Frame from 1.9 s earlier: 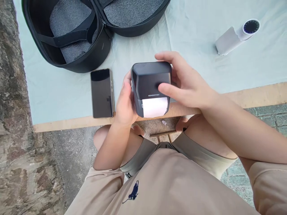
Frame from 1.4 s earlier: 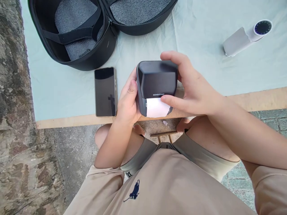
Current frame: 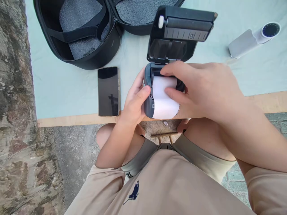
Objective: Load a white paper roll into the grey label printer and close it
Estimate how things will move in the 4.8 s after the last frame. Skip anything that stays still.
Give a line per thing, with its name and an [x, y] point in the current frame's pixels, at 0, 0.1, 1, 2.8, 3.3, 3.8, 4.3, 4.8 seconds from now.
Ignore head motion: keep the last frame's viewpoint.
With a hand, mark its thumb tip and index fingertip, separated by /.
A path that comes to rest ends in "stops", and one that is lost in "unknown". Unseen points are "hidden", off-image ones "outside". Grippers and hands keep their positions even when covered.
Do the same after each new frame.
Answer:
white paper roll with small core: [164, 91] [166, 95] [228, 58] hidden hidden [212, 65] stops
white paper roll with wide black core: [257, 39] [257, 39] [257, 39] [197, 85] [164, 82] [157, 88] [165, 94] [168, 96]
left hand: [148, 78]/[158, 68] [151, 81]/[159, 70] [146, 79]/[154, 68] [147, 81]/[154, 70] [151, 86]/[153, 69] [153, 88]/[153, 70] [160, 101]/[153, 71] [162, 103]/[154, 70]
right hand: [170, 89]/[164, 76] [171, 91]/[165, 81] [199, 74]/[207, 65] [179, 87]/[166, 58] [166, 79]/[164, 82] [161, 99]/[162, 98] [169, 97]/[169, 94] [192, 74]/[186, 58]

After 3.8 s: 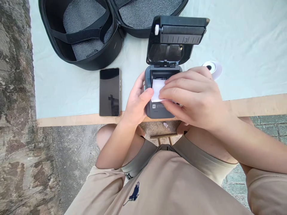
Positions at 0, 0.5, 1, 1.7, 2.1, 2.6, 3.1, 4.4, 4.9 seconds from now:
white paper roll with wide black core: [159, 90] [166, 95] [168, 97] [167, 111] [166, 112] [166, 110] [166, 108] hidden [261, 45]
left hand: [154, 89]/[154, 72] [162, 102]/[155, 73] [163, 104]/[155, 72] [160, 94]/[161, 78] [149, 88]/[159, 77] [139, 78]/[155, 78] [137, 76]/[159, 76] [143, 79]/[157, 78] [143, 79]/[158, 78]
right hand: [163, 100]/[163, 99] [170, 99]/[170, 95] [193, 77]/[188, 61] [173, 100]/[172, 76] [180, 89]/[171, 77] [177, 97]/[172, 78] [176, 99]/[176, 77] unknown

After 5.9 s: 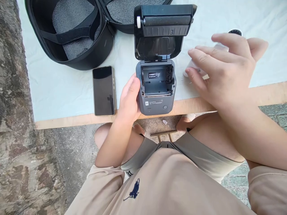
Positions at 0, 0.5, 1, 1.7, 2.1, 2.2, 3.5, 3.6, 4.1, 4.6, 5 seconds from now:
white paper roll with small core: [190, 70] [198, 62] [205, 62] [157, 76] [152, 80] [151, 82] [158, 90] [158, 91] [159, 94] [160, 97] [161, 105]
left hand: [132, 77]/[147, 74] [128, 77]/[148, 74] [131, 76]/[147, 74] [142, 79]/[154, 73] [142, 77]/[154, 73] [142, 77]/[153, 73] [156, 98]/[150, 75] [155, 97]/[148, 72] [157, 110]/[138, 61] [157, 104]/[143, 64] [160, 103]/[145, 62]
right hand: [191, 68]/[188, 54] [190, 73]/[205, 34] [197, 68]/[205, 38] [167, 78]/[151, 76] [158, 74]/[158, 83] [159, 77]/[156, 85] [161, 94]/[167, 69] [160, 97]/[166, 70] [167, 89]/[182, 36] unknown

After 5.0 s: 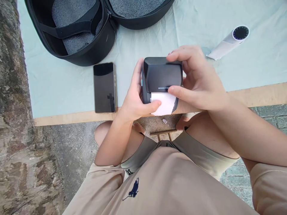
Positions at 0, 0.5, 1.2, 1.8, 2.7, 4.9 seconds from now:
white paper roll with small core: [163, 103] [163, 107] [163, 105] [160, 105] [161, 85] [195, 70]
left hand: [162, 100]/[148, 58] [151, 81]/[154, 71] [133, 67]/[153, 70] [133, 67]/[151, 66] [141, 68]/[157, 62] [143, 72]/[156, 67]
right hand: [167, 91]/[165, 65] [164, 94]/[162, 61] [170, 84]/[165, 52] [165, 102]/[164, 42] [165, 78]/[162, 73] [219, 57]/[229, 19]

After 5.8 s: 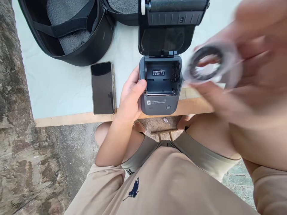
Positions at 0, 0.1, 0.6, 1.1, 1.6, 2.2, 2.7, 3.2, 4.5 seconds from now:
grey label printer: [161, 81] [159, 82] [157, 82] [159, 83] [164, 82] [161, 85] [162, 88] [160, 88] [162, 77]
white paper roll with wide black core: [210, 64] [172, 80] [160, 77] [158, 88] [165, 92] [166, 100] [163, 110] [161, 109] [163, 89]
left hand: [144, 75]/[154, 67] [143, 75]/[153, 71] [146, 78]/[152, 65] [153, 89]/[147, 63] [159, 108]/[149, 59] [160, 101]/[148, 62] [149, 97]/[149, 64] [147, 83]/[154, 67] [143, 72]/[155, 64]
right hand: [203, 55]/[217, 32] [177, 70]/[174, 65] [163, 73]/[164, 81] [159, 106]/[161, 102] [190, 57]/[189, 9] [174, 90]/[172, 84] [169, 96]/[163, 73] [165, 96]/[160, 72] [195, 62]/[202, 63]

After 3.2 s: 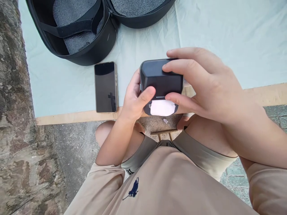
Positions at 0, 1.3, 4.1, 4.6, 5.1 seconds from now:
grey label printer: [161, 87] [164, 75] [166, 82] stops
white paper roll with small core: [199, 73] [199, 73] [194, 74] [215, 62] [222, 58]
white paper roll with wide black core: [162, 107] [164, 88] [229, 46] stops
left hand: [150, 81]/[156, 67] [146, 70]/[157, 64] [149, 70]/[163, 67] [151, 72]/[163, 65] [148, 70]/[163, 65]
right hand: [167, 94]/[162, 70] [196, 61]/[202, 62] [191, 79]/[193, 68] [217, 58]/[206, 26] unknown

